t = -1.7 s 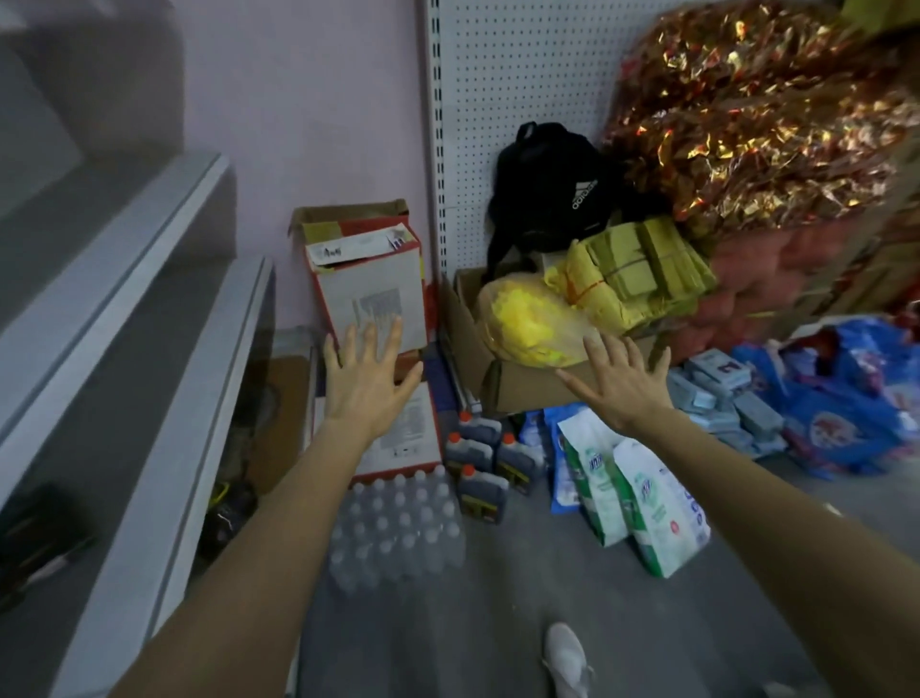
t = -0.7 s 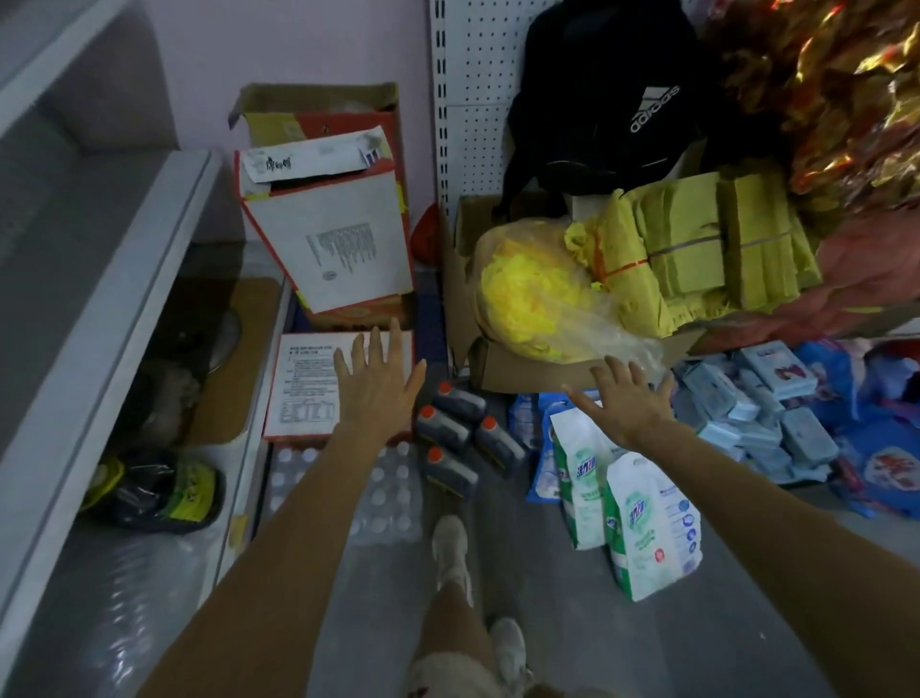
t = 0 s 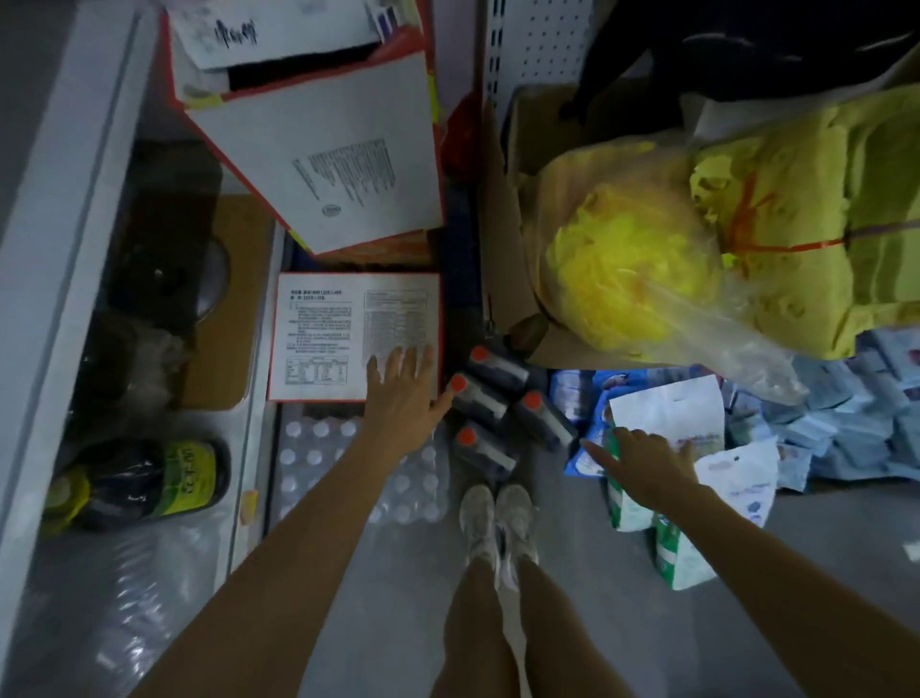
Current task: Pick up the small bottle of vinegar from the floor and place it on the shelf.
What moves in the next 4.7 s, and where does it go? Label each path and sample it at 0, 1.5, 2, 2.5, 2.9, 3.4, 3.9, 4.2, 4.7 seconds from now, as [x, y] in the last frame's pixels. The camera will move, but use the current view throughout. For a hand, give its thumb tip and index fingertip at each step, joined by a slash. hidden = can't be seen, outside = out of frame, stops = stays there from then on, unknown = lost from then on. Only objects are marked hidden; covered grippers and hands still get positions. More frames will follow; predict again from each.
dark vinegar jug with red cap: [486, 450] [482, 449] [486, 445] [463, 384] [441, 336] [314, 216] hidden hidden hidden
left hand: [456, 385]/[424, 341] [464, 473]/[459, 435] [459, 462]/[447, 402] [448, 444]/[430, 380] unknown
right hand: [587, 445]/[619, 441] [483, 455]/[493, 446] [489, 451]/[501, 445] [464, 398]/[479, 384] [437, 295]/[452, 272] outside unknown

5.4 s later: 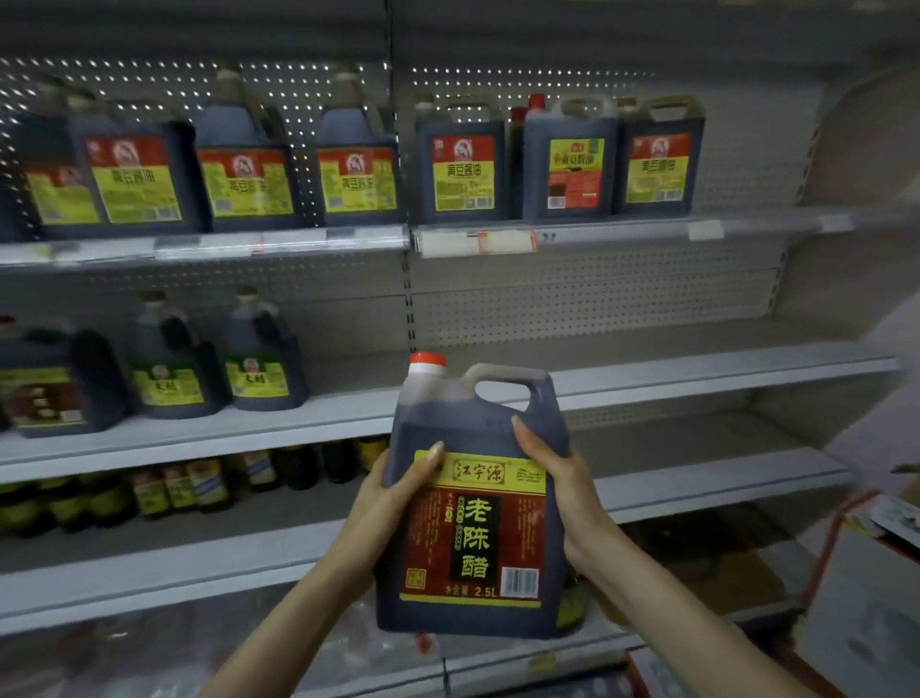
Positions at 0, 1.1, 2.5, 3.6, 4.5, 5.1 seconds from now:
dark vinegar jug with red cap: [473, 504] [363, 389] [348, 336] [332, 325] [336, 338] hidden
left hand: [445, 456]/[434, 446] [329, 363]/[346, 386] [320, 335]/[333, 343] [366, 365]/[368, 343] [457, 383]/[456, 365] [564, 432]/[586, 396]
right hand: [504, 432]/[503, 426] [376, 357]/[384, 359] [358, 327]/[386, 321] [392, 353]/[422, 335] [553, 421]/[611, 402] [697, 555]/[821, 554]

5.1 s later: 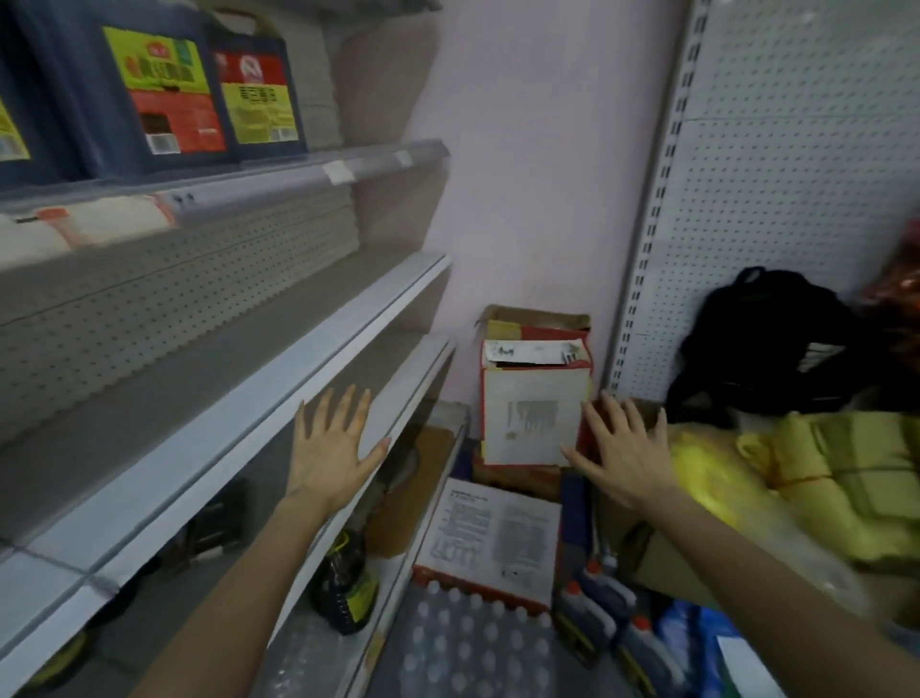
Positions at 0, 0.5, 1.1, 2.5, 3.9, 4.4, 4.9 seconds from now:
left hand: [391, 435]/[363, 384] [491, 420]/[485, 381] [582, 456]/[573, 421] [550, 520]/[529, 508] [603, 652]/[584, 648] [616, 632]/[598, 623] [621, 618]/[601, 596]
right hand: [565, 449]/[586, 393] [659, 479]/[706, 446] [776, 549]/[817, 533] [680, 548]/[700, 558] [654, 641]/[662, 657] [646, 643]/[653, 656] [636, 644]/[647, 645]

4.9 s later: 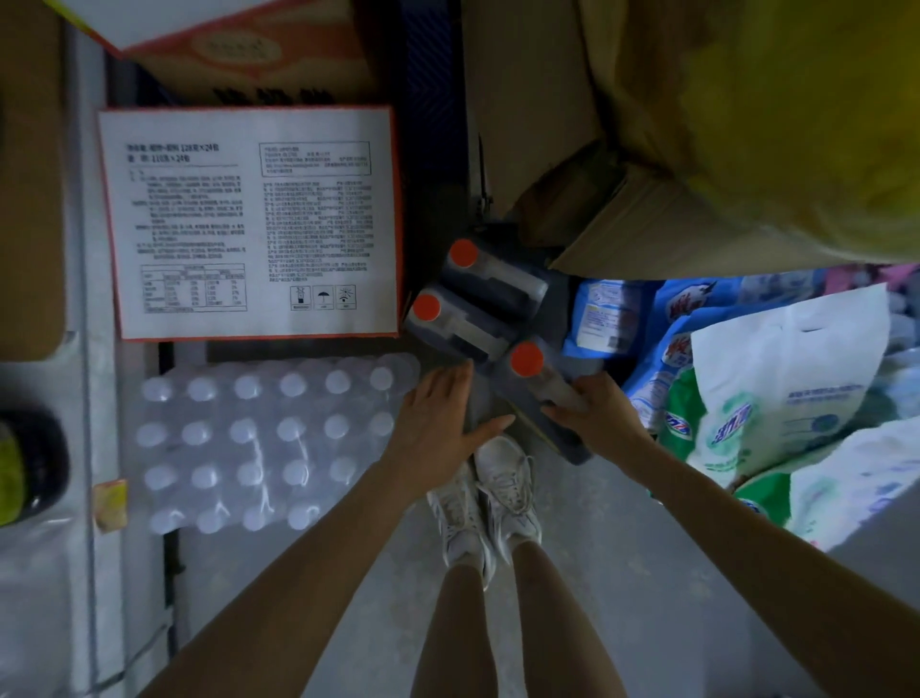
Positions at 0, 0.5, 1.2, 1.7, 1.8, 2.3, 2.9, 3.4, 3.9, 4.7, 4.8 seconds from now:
dark vinegar jug with red cap: [543, 397] [538, 374] hidden hidden hidden hidden hidden hidden hidden hidden hidden
left hand: [510, 414]/[469, 352] [493, 415]/[421, 319] unknown
right hand: [540, 410]/[562, 410] [557, 401]/[616, 399] unknown

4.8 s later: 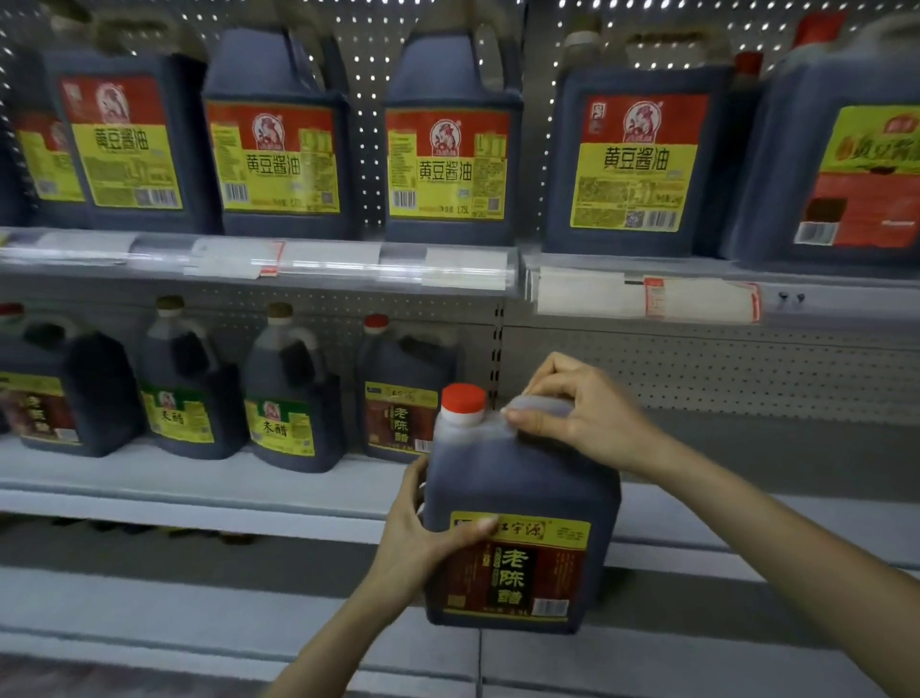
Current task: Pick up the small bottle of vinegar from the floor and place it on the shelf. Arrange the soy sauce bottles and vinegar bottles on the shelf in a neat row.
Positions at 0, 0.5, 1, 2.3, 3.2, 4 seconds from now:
dark vinegar jug with red cap: [519, 518] [459, 432] [449, 424] [437, 435] [437, 435] hidden
left hand: [493, 532]/[448, 456] [440, 438]/[416, 399] [437, 432]/[427, 423] [431, 432]/[376, 375] [742, 510]/[697, 397] outside
right hand: [506, 414]/[513, 415] [447, 364]/[462, 355] [437, 349]/[448, 357] [500, 432]/[549, 383] outside unknown

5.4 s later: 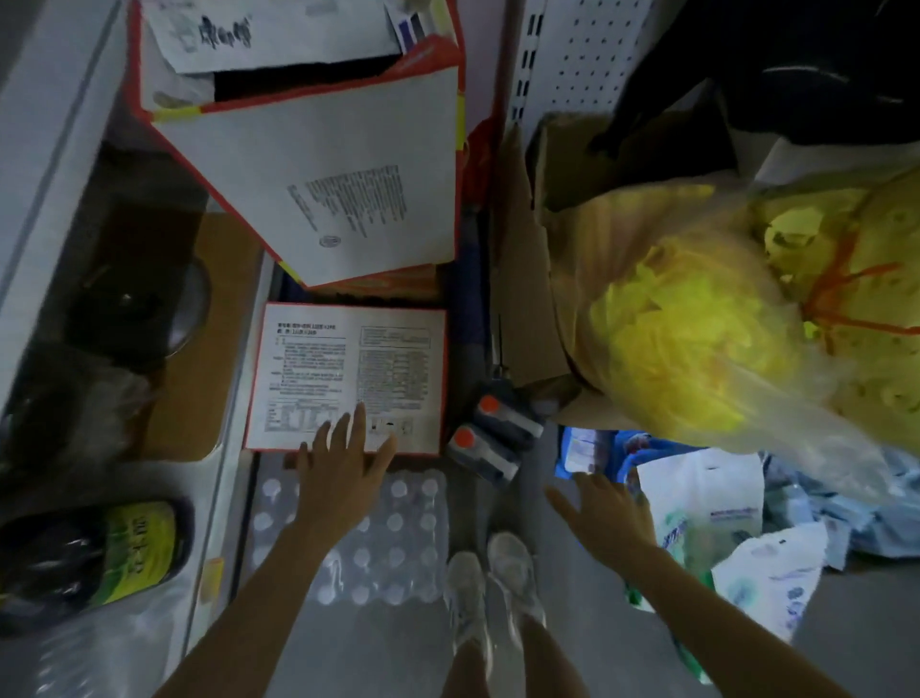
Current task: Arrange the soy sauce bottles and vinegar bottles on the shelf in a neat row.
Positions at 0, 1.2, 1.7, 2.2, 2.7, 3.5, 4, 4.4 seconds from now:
dark vinegar jug with red cap: [483, 453] [482, 453] [485, 467] [462, 420] [355, 270] hidden hidden hidden
left hand: [410, 469]/[369, 432] [461, 469]/[431, 457] [465, 516]/[442, 434] [444, 467]/[401, 386] [340, 283]/[177, 141] unknown
right hand: [537, 480]/[571, 485] [477, 460]/[489, 460] [489, 480]/[511, 472] [466, 425]/[492, 407] outside unknown

